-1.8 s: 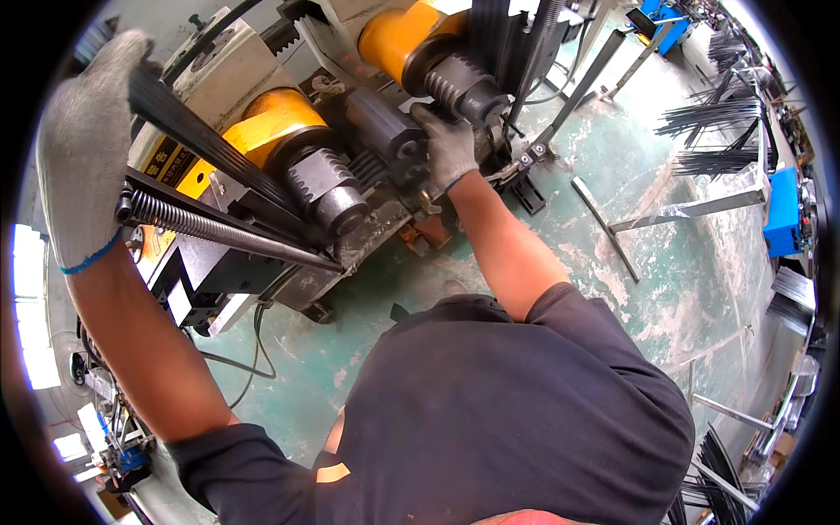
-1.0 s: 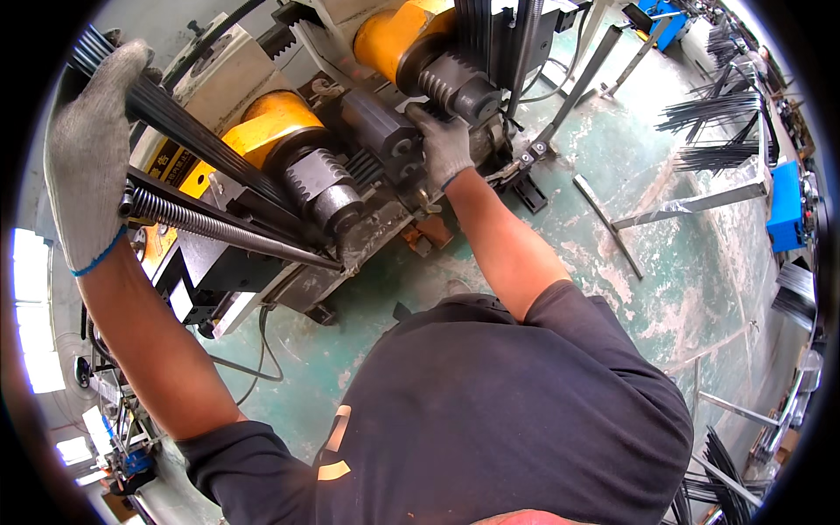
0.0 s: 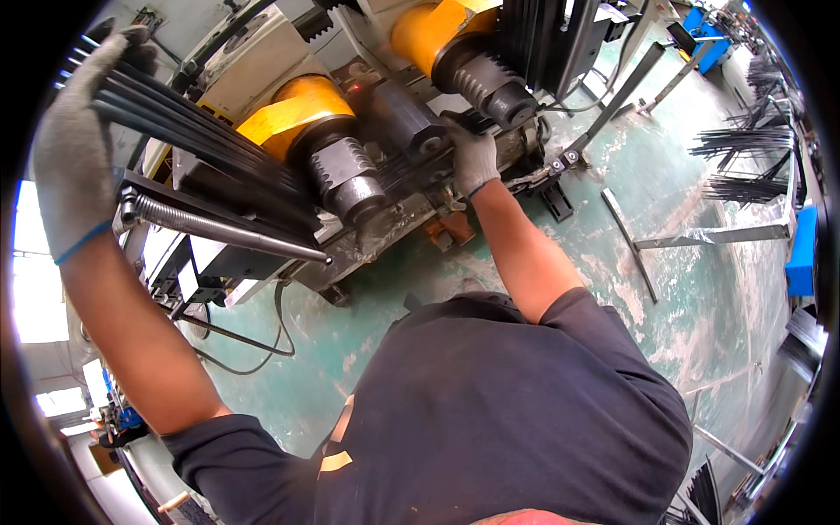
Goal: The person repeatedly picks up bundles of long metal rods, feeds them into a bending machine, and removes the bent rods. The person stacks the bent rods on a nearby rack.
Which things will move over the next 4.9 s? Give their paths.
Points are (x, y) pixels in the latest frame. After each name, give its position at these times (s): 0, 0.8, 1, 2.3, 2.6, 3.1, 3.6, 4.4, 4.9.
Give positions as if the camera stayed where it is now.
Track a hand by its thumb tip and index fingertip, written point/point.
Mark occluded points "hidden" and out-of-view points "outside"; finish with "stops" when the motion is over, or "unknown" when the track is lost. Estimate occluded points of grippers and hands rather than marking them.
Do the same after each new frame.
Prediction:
bundle of black metal rods: (417, 160) (408, 161) (408, 169) (523, 522) outside hidden hidden hidden hidden
left hand: (119, 53)/(132, 47) (105, 96)/(121, 89) unknown
right hand: (442, 123)/(449, 115) (442, 127)/(438, 119) (443, 128)/(441, 121) (403, 461)/(386, 452) outside unknown

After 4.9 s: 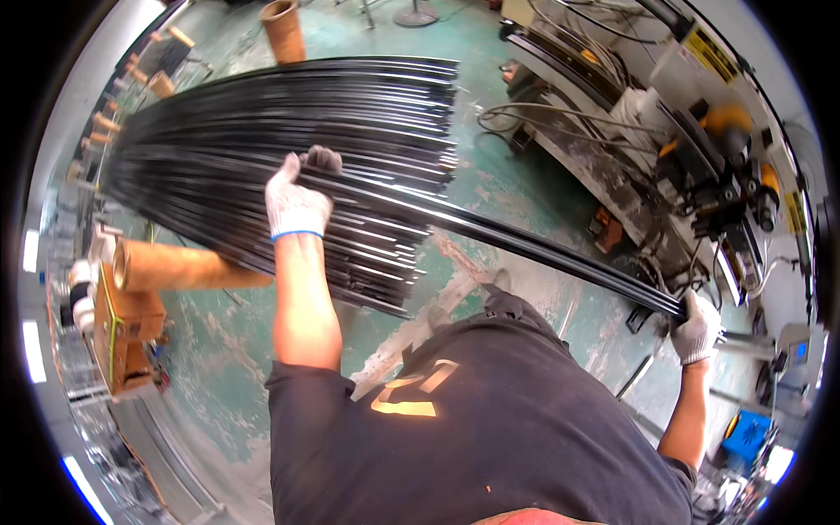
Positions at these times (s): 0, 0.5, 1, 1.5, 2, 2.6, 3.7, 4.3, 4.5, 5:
bundle of black metal rods: (394, 201) (578, 205) (678, 170) (693, 157) (688, 153) (684, 146) (663, 39) (621, 3) (626, 13) (683, 73)
left hand: (288, 158)/(305, 155) (533, 78)/(535, 76) (586, 3)/(593, 6) (601, 45)/(610, 54) (609, 39)/(620, 48) (592, 39)/(601, 43) outside outside stops
right hand: (680, 310)/(686, 305) (706, 296)/(698, 282) (742, 251)/(736, 246) (750, 208)/(743, 202) (739, 213)/(733, 206) (731, 224)/(728, 222) (660, 262)/(652, 261) (645, 248)/(639, 248) (634, 247)/(629, 249) (640, 240)/(634, 242)

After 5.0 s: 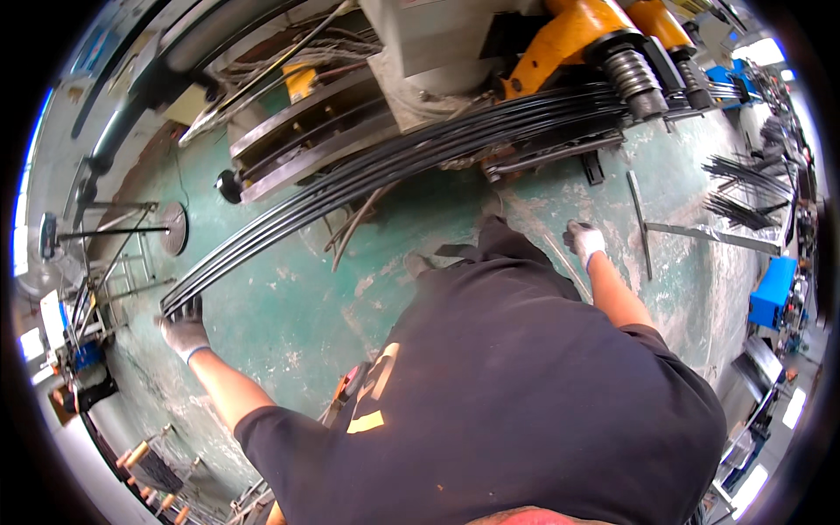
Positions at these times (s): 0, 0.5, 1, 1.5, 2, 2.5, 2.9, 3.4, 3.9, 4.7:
bundle of black metal rods: (505, 121) (567, 109) (567, 109) (567, 109) (583, 66) (641, 87) (665, 93) (665, 90) (667, 90) (666, 100)
left hand: (155, 317)/(167, 296) (353, 251)/(369, 235) (380, 195)/(390, 187) (362, 194)/(391, 169) (283, 205)/(278, 184) outside unknown
right hand: (571, 221)/(568, 228) (576, 188)/(578, 189) (590, 206)/(587, 214) (652, 134)/(650, 127) (639, 72)/(624, 65) (652, 72)/(640, 69) stops

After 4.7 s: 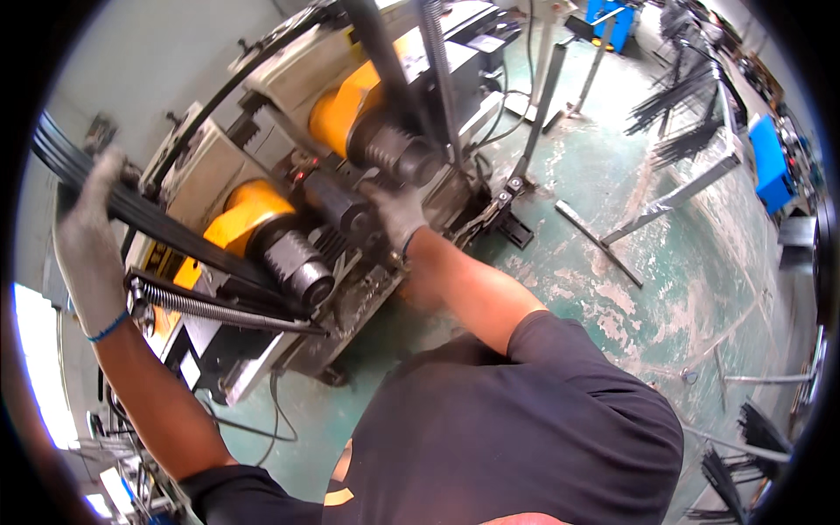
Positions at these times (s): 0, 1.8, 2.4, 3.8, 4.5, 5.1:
bundle of black metal rods: (352, 234) (404, 235) (410, 413) hidden hidden hidden
left hand: (104, 158)/(114, 155) (115, 302)/(112, 277) outside outside outside outside
right hand: (366, 187)/(369, 177) (405, 218)/(392, 202) (367, 413)/(354, 414) outside outside (527, 481)/(530, 484)

